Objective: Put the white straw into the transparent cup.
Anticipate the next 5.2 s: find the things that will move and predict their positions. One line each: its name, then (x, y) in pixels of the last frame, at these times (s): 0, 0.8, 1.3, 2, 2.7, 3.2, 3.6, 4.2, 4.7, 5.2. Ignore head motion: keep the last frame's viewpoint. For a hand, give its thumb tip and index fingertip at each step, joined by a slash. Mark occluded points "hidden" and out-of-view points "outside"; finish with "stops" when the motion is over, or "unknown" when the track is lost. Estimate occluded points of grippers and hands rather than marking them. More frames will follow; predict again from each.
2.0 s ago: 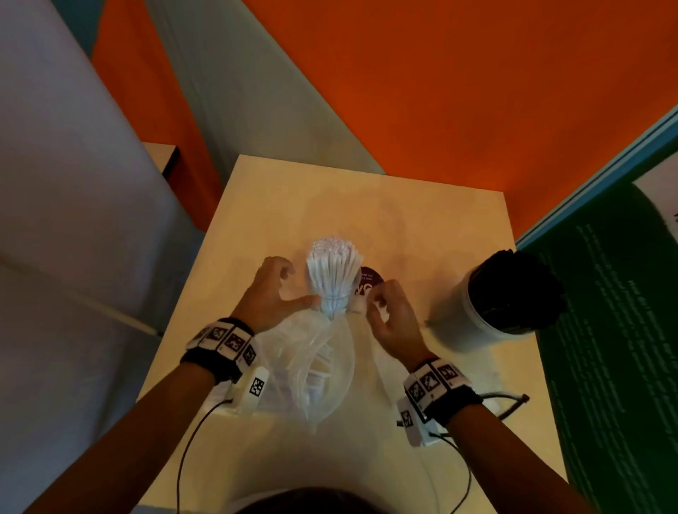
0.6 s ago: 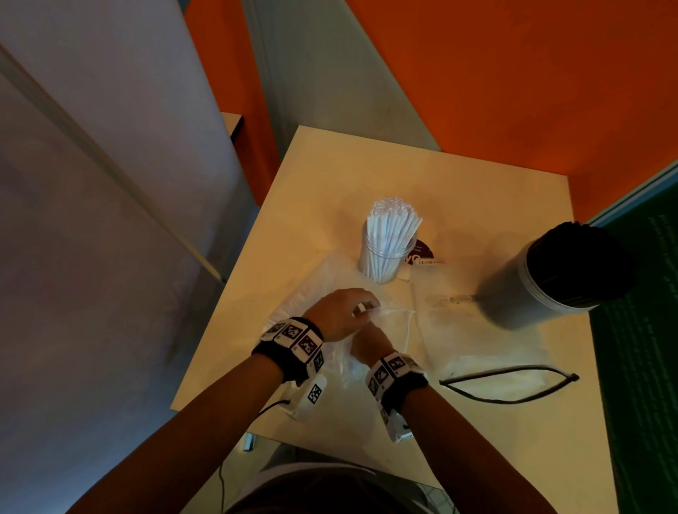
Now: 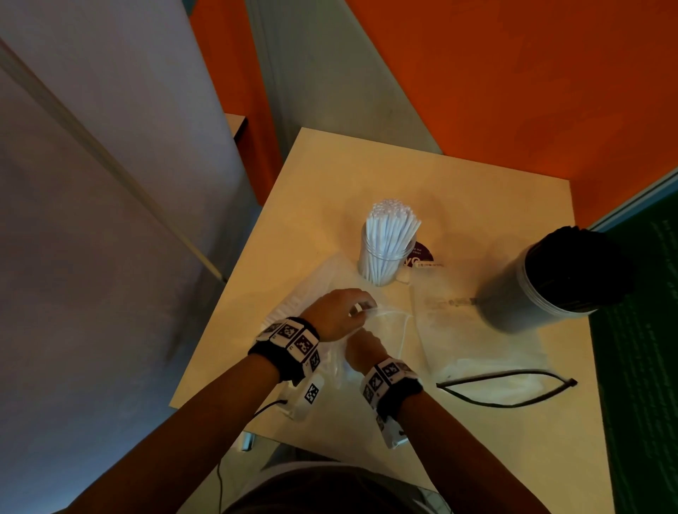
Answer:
clear plastic straw package: (326, 316) (340, 308) (371, 299) (371, 299) (371, 299) (342, 286) (349, 281) (361, 293) (377, 298) (377, 298)
bunch of white straws: hidden (417, 320) (443, 284) (381, 178) hidden hidden hidden hidden hidden hidden
bunch of white straws: hidden hidden hidden hidden hidden hidden hidden (391, 321) (445, 308) (440, 280)
left hand: (368, 312)/(374, 308) (423, 349)/(430, 290) (449, 289)/(455, 276) (406, 168)/(417, 159) (378, 258)/(350, 221) (376, 296)/(377, 292) (382, 296)/(382, 293) (394, 301)/(396, 283) (454, 315)/(454, 305) (455, 283)/(462, 283)
right hand: (351, 342)/(353, 338) (429, 331)/(436, 337) (461, 231)/(451, 236) (507, 208)/(484, 212) (405, 293)/(400, 296) (351, 329)/(354, 317) (354, 330)/(359, 330) (399, 330)/(402, 334) (445, 300)/(477, 320) (453, 222)/(438, 232)

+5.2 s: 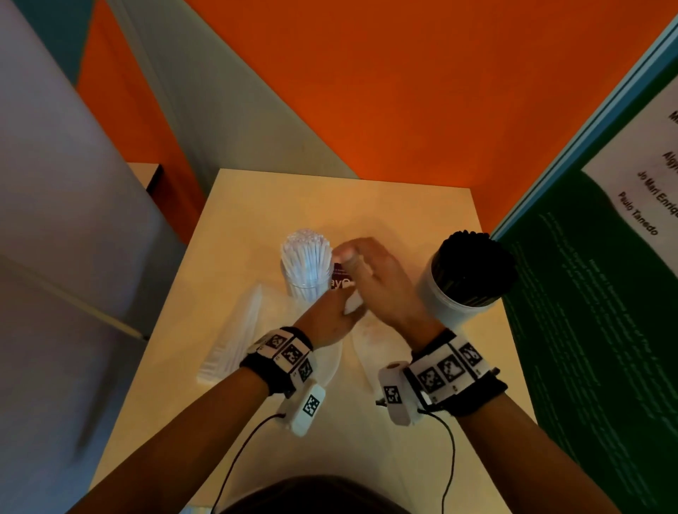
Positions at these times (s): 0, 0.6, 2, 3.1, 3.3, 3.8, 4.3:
clear plastic straw package: (262, 337) (262, 337) (260, 344) (268, 346) (277, 345) stops
bunch of white straws: (353, 301) (286, 214) hidden hidden hidden hidden hidden
bunch of white straws: hidden hidden hidden (361, 341) (362, 325) (348, 273) (287, 215)
left hand: (367, 301)/(374, 300) (311, 206)/(321, 200) (309, 332)/(303, 335) (377, 364)/(374, 313) (376, 326)/(376, 321) (361, 276)/(368, 290) (312, 208)/(316, 196)
right hand: (340, 247)/(335, 257) (376, 230)/(363, 237) (293, 372)/(298, 375) (375, 337)/(378, 341) (366, 320)/(390, 329) (359, 232)/(349, 238) (381, 234)/(369, 240)

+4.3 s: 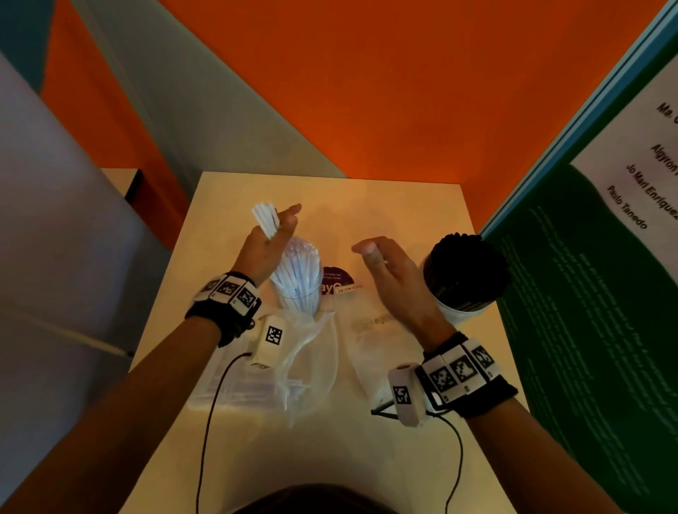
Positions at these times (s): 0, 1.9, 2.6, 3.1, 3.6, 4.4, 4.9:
clear plastic straw package: (270, 369) (247, 363) (242, 356) (267, 346) stops
bunch of white straws: hidden hidden (347, 344) (346, 313) (312, 225) hidden hidden
left hand: (295, 217)/(299, 204) (304, 374)/(307, 363) (358, 377)/(357, 314) (366, 310)/(372, 311) (326, 246)/(308, 219) (306, 287)/(262, 236) (308, 286)/(283, 241)
right hand: (367, 246)/(356, 250) (290, 391)/(288, 385) (366, 344)/(373, 350) (311, 277)/(313, 277) (306, 207)/(306, 184) (256, 212)/(238, 192) (275, 276)/(269, 246)

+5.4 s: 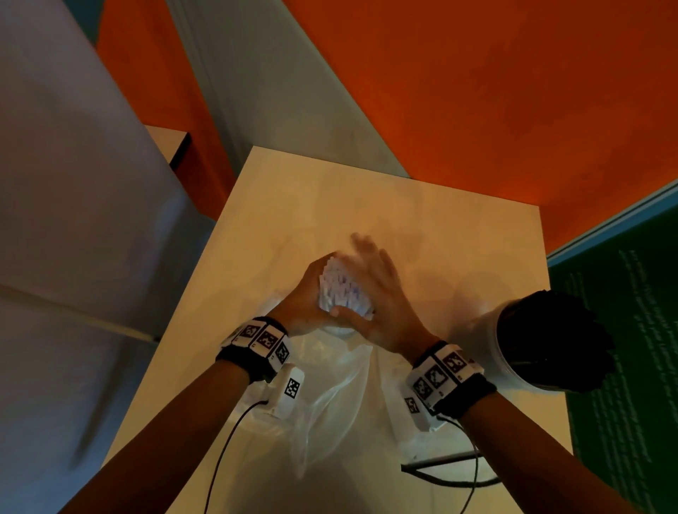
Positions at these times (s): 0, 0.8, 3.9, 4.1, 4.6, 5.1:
clear plastic straw package: (316, 387) (316, 387) (295, 431) (306, 453) (291, 480) (273, 465)
bunch of white straws: hidden hidden (356, 418) (370, 416) (378, 430) (401, 412)
left hand: (357, 320)/(336, 256) (360, 309)/(338, 236) (338, 374)/(347, 364) (343, 370)/(350, 361) (341, 423)/(368, 373) (379, 399)/(385, 386)
right hand: (332, 304)/(340, 251) (326, 288)/(343, 247) (333, 407)/(333, 413) (351, 418)/(356, 422) (353, 414)/(354, 417) (383, 388)/(381, 419)

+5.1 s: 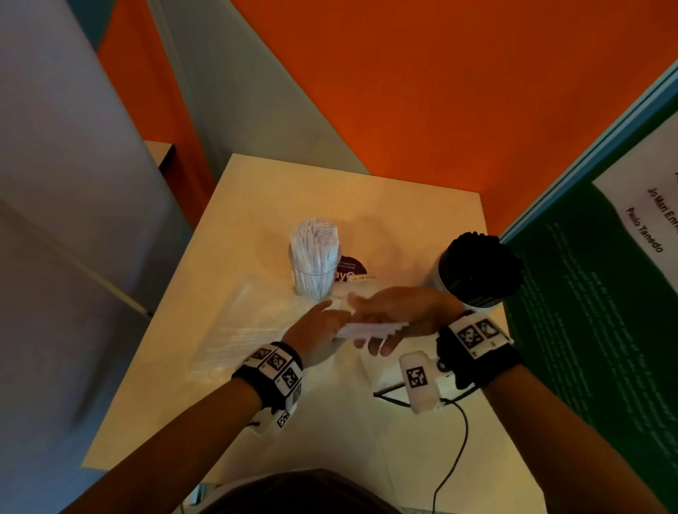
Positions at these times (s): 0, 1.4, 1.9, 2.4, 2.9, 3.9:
clear plastic straw package: (254, 334) (254, 334) (261, 326) (245, 335) (249, 337) (247, 319)
left hand: (349, 329)/(354, 322) (303, 287)/(277, 256) (300, 341)/(295, 340) (299, 335)/(300, 334) (300, 342)/(303, 334) (352, 325)/(355, 321)
right hand: (347, 299)/(349, 332) (304, 247)/(302, 220) (309, 359)/(300, 368) (285, 348)/(285, 342) (289, 360)/(289, 353) (343, 282)/(348, 290)

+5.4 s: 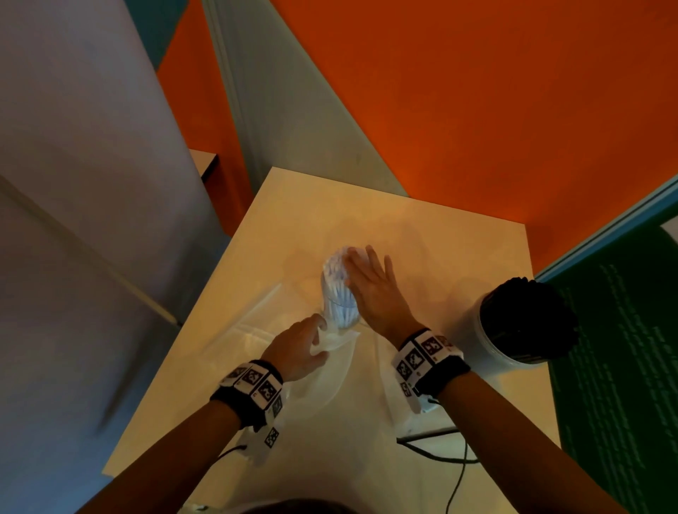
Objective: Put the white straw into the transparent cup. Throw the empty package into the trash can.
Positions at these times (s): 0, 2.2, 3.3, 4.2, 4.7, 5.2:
clear plastic straw package: (278, 344) (259, 326) (293, 325) stops
left hand: (329, 353)/(325, 331) (314, 338)/(318, 337) (364, 276)/(378, 302) (360, 305)/(318, 250) (357, 284)/(346, 242) (351, 291)/(329, 233)
right hand: (353, 280)/(347, 256) (303, 383)/(303, 378) (356, 259)/(355, 226) (340, 289)/(343, 255) (340, 285)/(358, 246) (346, 297)/(379, 237)

